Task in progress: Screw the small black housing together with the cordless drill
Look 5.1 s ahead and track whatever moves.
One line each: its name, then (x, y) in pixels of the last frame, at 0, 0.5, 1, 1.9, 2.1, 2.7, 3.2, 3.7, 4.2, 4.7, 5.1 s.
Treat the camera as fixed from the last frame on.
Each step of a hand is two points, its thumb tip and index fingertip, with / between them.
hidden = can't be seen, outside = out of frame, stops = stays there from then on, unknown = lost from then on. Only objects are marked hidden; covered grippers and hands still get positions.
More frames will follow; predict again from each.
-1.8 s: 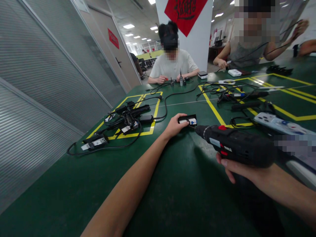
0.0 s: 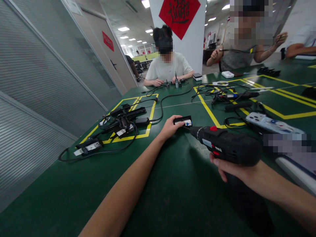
right hand: (213, 160)/(211, 161) (213, 158)/(214, 164) (214, 158)/(216, 166) (214, 159)/(221, 173) (214, 160)/(224, 175) (215, 160)/(224, 175) (215, 159)/(220, 172) (213, 159)/(225, 176) (213, 159)/(216, 168) (213, 159)/(218, 170) (213, 159)/(225, 176)

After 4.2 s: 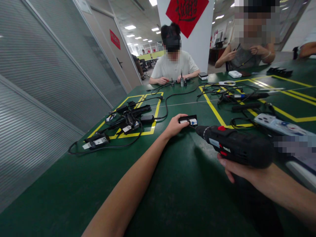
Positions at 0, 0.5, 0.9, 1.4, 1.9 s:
right hand: (220, 158)/(223, 168) (220, 158)/(225, 170) (221, 158)/(232, 176) stops

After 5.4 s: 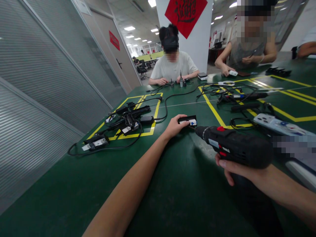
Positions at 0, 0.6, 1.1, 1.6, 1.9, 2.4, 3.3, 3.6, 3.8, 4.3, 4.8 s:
right hand: (220, 160)/(217, 163) (220, 161)/(216, 166) (220, 160)/(231, 180) (220, 159)/(233, 181) (220, 160)/(233, 180) (220, 159)/(234, 182) (220, 158)/(232, 180) (219, 159)/(232, 180) (220, 159)/(224, 170) (220, 159)/(230, 178) (221, 160)/(233, 182)

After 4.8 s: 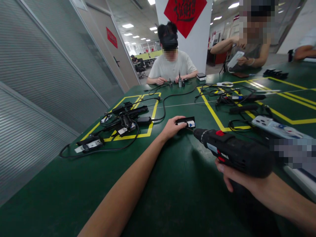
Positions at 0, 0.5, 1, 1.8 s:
right hand: (220, 165)/(232, 188) (218, 163)/(216, 170) (219, 164)/(223, 178) (219, 163)/(216, 166)

